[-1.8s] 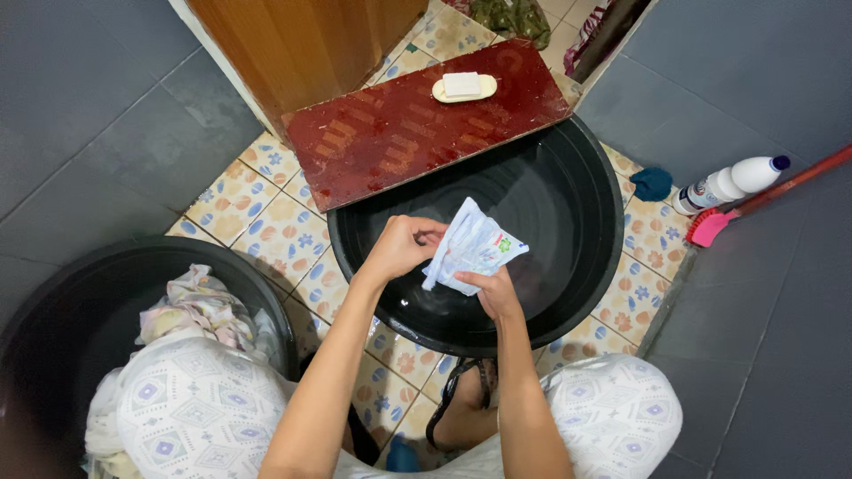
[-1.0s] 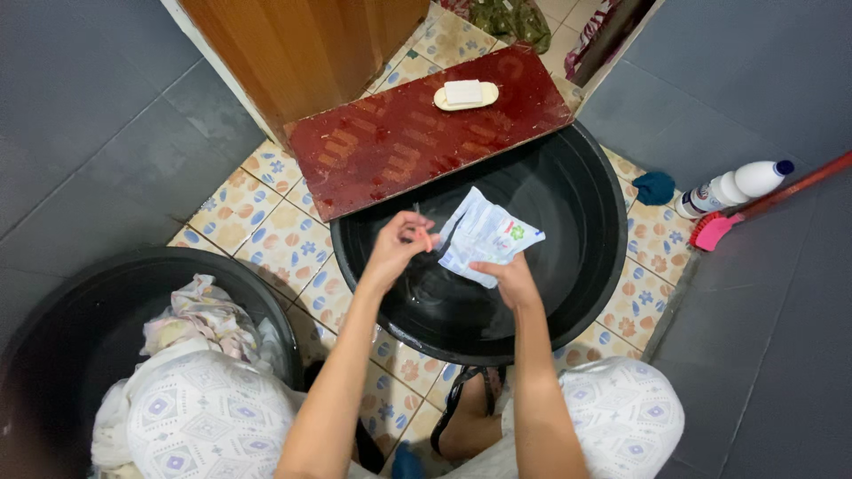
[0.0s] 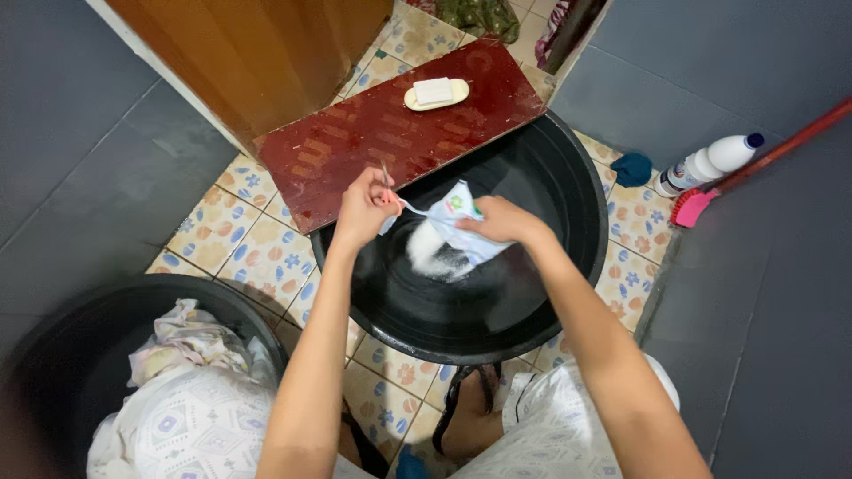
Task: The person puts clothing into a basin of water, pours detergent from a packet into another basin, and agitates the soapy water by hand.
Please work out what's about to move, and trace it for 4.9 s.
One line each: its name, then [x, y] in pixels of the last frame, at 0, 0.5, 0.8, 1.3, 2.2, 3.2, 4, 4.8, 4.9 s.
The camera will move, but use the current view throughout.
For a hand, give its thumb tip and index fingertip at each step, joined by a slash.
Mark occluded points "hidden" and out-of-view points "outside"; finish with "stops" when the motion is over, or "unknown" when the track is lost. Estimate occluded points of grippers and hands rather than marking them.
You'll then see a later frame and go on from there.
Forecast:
white detergent packet: [469, 226] [567, 170] [554, 188] [505, 205] [511, 208] [495, 224] [526, 217] [664, 210] [666, 186]
small pink-handled scissors: [389, 193] [475, 153] [459, 168] [399, 193] [430, 215] [440, 220] [455, 215] [563, 225] [567, 220]
left hand: [399, 205]/[392, 186] [479, 170]/[470, 148] [465, 182]/[457, 161] [410, 200]/[400, 181] [440, 220]/[430, 203] [454, 229]/[443, 213] [458, 228]/[449, 208] [541, 246]/[539, 244] [542, 244]/[540, 239]
right hand: [463, 227]/[474, 219] [561, 177]/[579, 166] [554, 190]/[566, 178] [513, 204]/[524, 185] [516, 209]/[525, 183] [487, 217]/[503, 211] [530, 208]/[519, 216] [647, 236]/[640, 230] [661, 212]/[646, 208]

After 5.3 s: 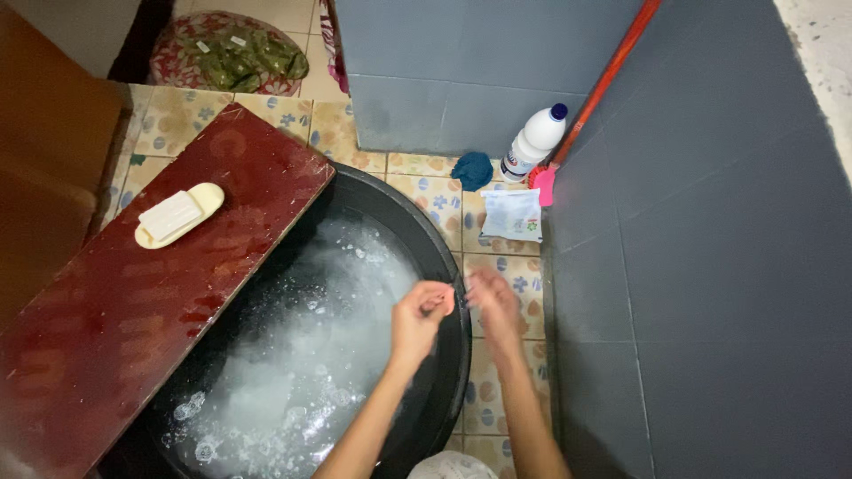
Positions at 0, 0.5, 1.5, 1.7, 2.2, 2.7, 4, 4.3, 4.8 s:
small pink-handled scissors: [449, 297] [521, 278] [500, 200] [499, 228] stops
left hand: [448, 302]/[446, 289] [476, 295]/[483, 277] [449, 248]/[454, 230] [424, 263]/[429, 244] [282, 383]/[281, 366] [302, 417]/[273, 387] [279, 385]/[274, 366] [297, 361]/[272, 339] [265, 364]/[247, 351]
right hand: [481, 279]/[481, 270] [523, 280]/[526, 269] [498, 213]/[499, 205] [501, 214]/[501, 208] [354, 326]/[350, 303] [375, 435]/[370, 429] [429, 357]/[435, 347] [362, 269]/[365, 249] [272, 383]/[275, 370]

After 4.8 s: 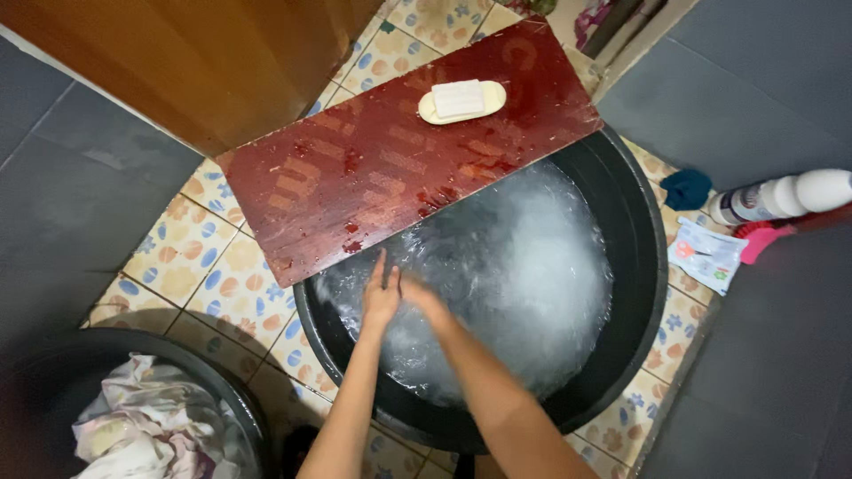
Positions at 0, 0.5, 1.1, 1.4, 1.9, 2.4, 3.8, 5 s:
red wooden board: [407, 150] [407, 150] [401, 156] [395, 140] [405, 125] [396, 122] stops
left hand: [397, 271]/[382, 250] [429, 297]/[409, 278] [375, 225]/[391, 224] [368, 206]/[383, 199] [407, 209]/[402, 206] [408, 289]/[400, 271] [397, 293]/[382, 282] [373, 286]/[355, 272]
right hand: [383, 287]/[385, 276] [512, 365]/[516, 362] [466, 247]/[467, 234] [409, 281]/[406, 269] [441, 234]/[440, 221] [535, 284]/[541, 274] [541, 317]/[541, 312] [475, 242]/[475, 233]

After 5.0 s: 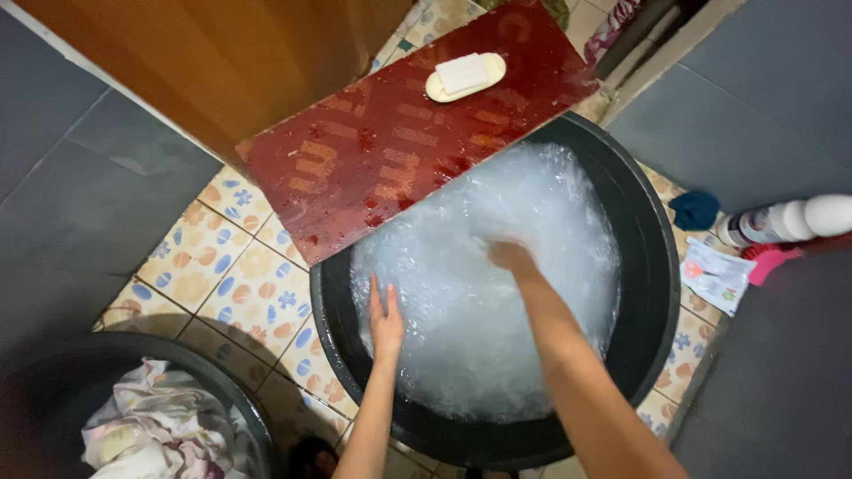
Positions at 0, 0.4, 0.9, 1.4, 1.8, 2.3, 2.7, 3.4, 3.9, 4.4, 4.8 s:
left hand: [389, 287]/[370, 275] [406, 293]/[384, 273] [456, 377]/[447, 371] [519, 293]/[514, 290] [402, 297]/[398, 294] [470, 310]/[472, 308] [442, 216]/[440, 209] [444, 347]/[439, 347] [453, 227]/[446, 199] [415, 315]/[410, 309] [468, 271]/[469, 264]
right hand: [487, 248]/[486, 240] [498, 341]/[499, 328] [539, 354]/[525, 325] [586, 342]/[589, 328] [569, 357]/[572, 346] [478, 327]/[475, 319] [517, 217]/[523, 211] [496, 377]/[493, 376] [498, 224]/[498, 211] [521, 325]/[517, 332] [479, 254]/[464, 256]

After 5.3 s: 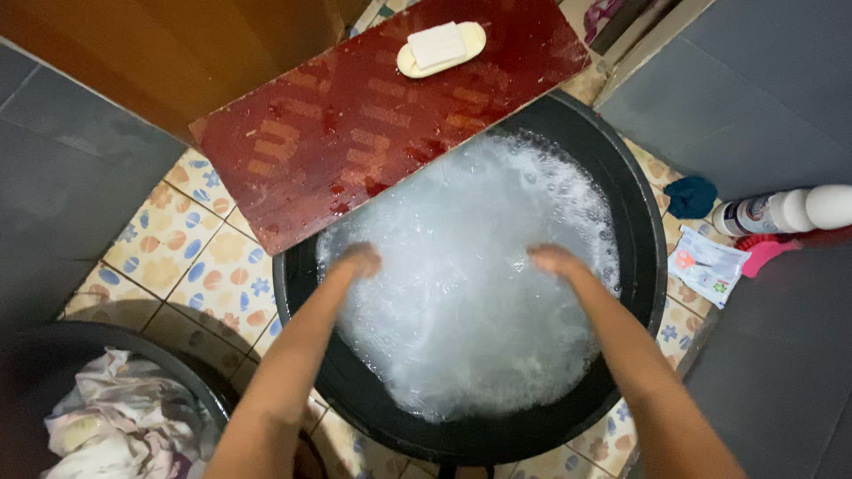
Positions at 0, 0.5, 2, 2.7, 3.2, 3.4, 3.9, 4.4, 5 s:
left hand: [386, 259]/[377, 248] [438, 307]/[452, 313] [428, 229]/[416, 208] [464, 306]/[481, 300] [401, 247]/[383, 230] [388, 291]/[372, 295] [444, 253]/[461, 255] [380, 273]/[370, 274] [460, 219]/[471, 216]
right hand: [519, 254]/[518, 247] [482, 318]/[474, 312] [527, 233]/[528, 221] [476, 301]/[465, 302] [541, 248]/[541, 241] [514, 311]/[517, 309] [487, 247]/[478, 254] [504, 307]/[501, 297] [519, 238]/[512, 215]

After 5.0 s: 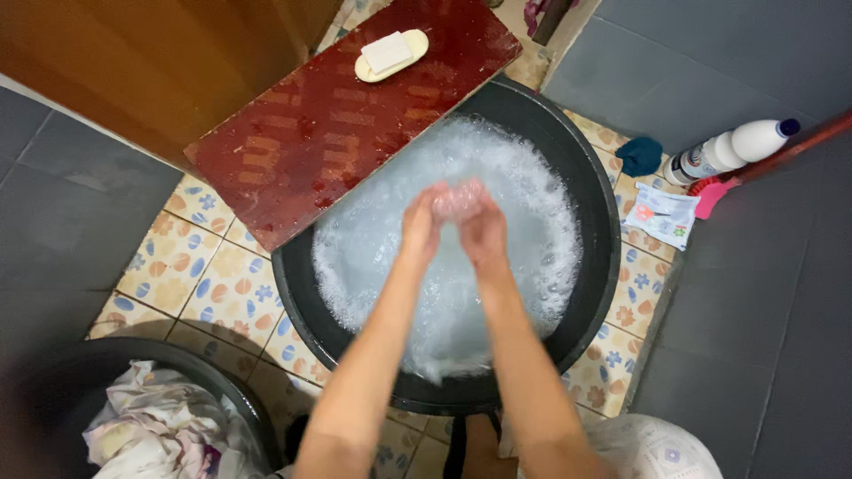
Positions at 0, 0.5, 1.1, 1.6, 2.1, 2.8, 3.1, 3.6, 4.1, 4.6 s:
left hand: [430, 195]/[440, 191] [378, 236]/[361, 233] [415, 221]/[427, 213] [368, 219]/[356, 211] [421, 263]/[431, 260] [365, 257]/[356, 250] [420, 273]/[438, 267] [385, 206]/[373, 192] [411, 281]/[419, 279] [414, 182]/[414, 172]
right hand: [482, 201]/[474, 182] [509, 252]/[511, 249] [442, 234]/[441, 217] [537, 214]/[536, 215] [453, 246]/[442, 241] [513, 239]/[511, 241] [460, 266]/[452, 260] [532, 190]/[528, 184] [466, 277]/[455, 274] [515, 172]/[511, 168]

